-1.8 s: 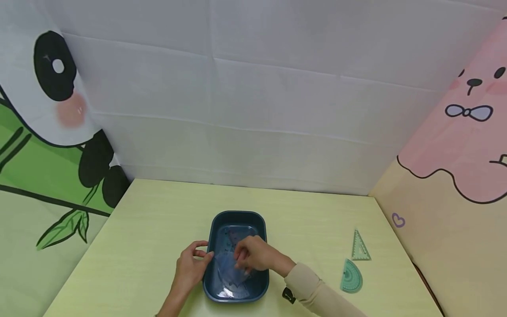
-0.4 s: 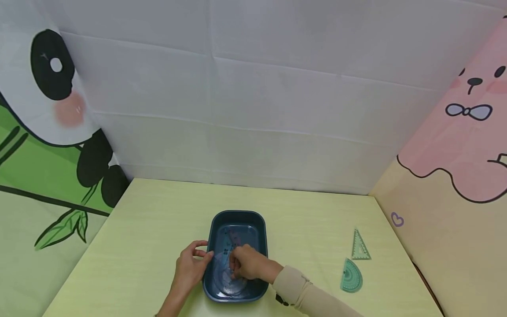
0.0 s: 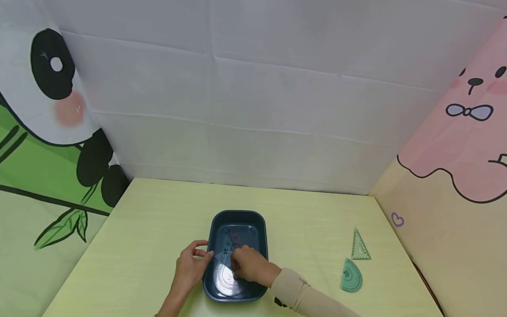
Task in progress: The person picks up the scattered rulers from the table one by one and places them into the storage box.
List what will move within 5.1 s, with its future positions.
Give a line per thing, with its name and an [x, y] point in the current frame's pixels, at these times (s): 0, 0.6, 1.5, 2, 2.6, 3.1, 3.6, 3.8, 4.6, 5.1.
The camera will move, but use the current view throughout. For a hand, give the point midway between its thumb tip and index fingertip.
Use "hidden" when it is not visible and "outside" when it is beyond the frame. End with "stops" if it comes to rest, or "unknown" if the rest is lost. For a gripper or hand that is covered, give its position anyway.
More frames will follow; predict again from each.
right hand: [227, 272] [227, 263] [246, 246] [258, 243] [277, 241] [286, 242] [296, 244] [301, 245] [316, 250] [325, 253]

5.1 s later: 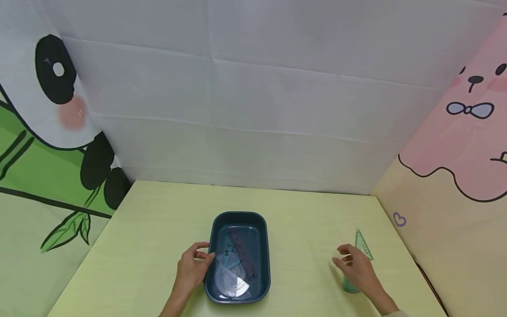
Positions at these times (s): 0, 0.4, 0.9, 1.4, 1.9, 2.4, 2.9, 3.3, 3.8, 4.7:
green protractor: [349, 284] [349, 284] [349, 284] [349, 276] [348, 275] [348, 275] [348, 277] [349, 275] [346, 271] [336, 261]
right hand: [327, 254] [334, 257] [340, 261] [344, 268] [345, 270] [346, 270] [350, 269] [349, 265] [347, 260] [340, 250]

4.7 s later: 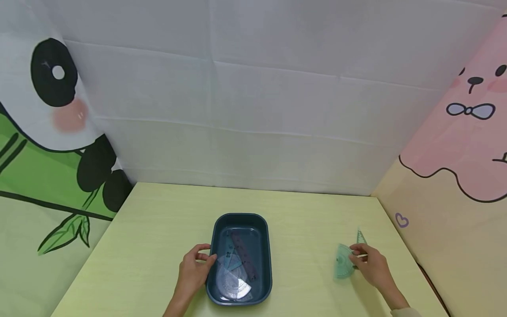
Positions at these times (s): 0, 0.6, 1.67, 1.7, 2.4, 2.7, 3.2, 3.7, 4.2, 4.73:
green protractor: [344, 262] [337, 255] [317, 244] [316, 243] [301, 237] [294, 236] [283, 233] [273, 233] [262, 234] [253, 237]
right hand: [342, 252] [334, 245] [314, 233] [313, 233] [299, 226] [291, 224] [280, 222] [270, 222] [259, 224] [250, 225]

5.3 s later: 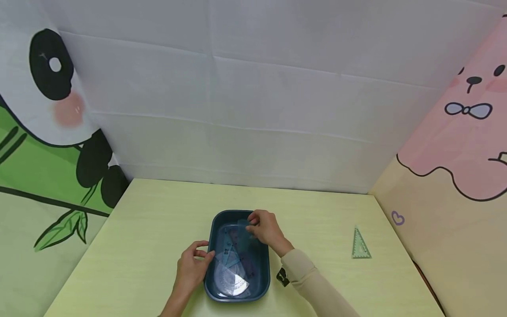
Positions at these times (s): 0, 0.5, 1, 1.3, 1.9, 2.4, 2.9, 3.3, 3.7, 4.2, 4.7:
right hand: [241, 224] [238, 225] [236, 226] [237, 227] [240, 231] [243, 226] [242, 230] [241, 229] [241, 224] [247, 218] [257, 217]

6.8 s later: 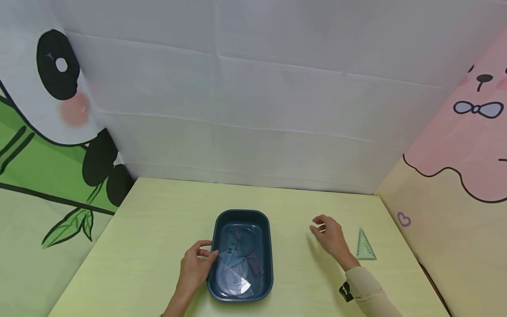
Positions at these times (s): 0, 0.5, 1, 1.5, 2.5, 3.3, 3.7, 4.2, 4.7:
right hand: [305, 224] [318, 226] [329, 230] [340, 234] [358, 245] [360, 248] [361, 247] [364, 245] [364, 243]

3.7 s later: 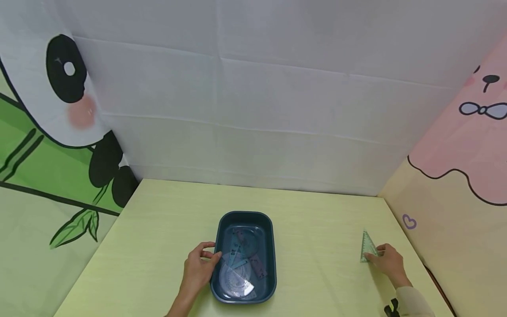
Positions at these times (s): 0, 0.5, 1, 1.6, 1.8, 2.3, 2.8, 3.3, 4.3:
green triangle ruler: [368, 247] [369, 248] [369, 247] [362, 241] [360, 240] [351, 236] [344, 232] [333, 231] [312, 228]
right hand: [365, 251] [368, 248] [369, 246] [362, 241] [360, 239] [351, 235] [343, 231] [332, 230] [312, 226]

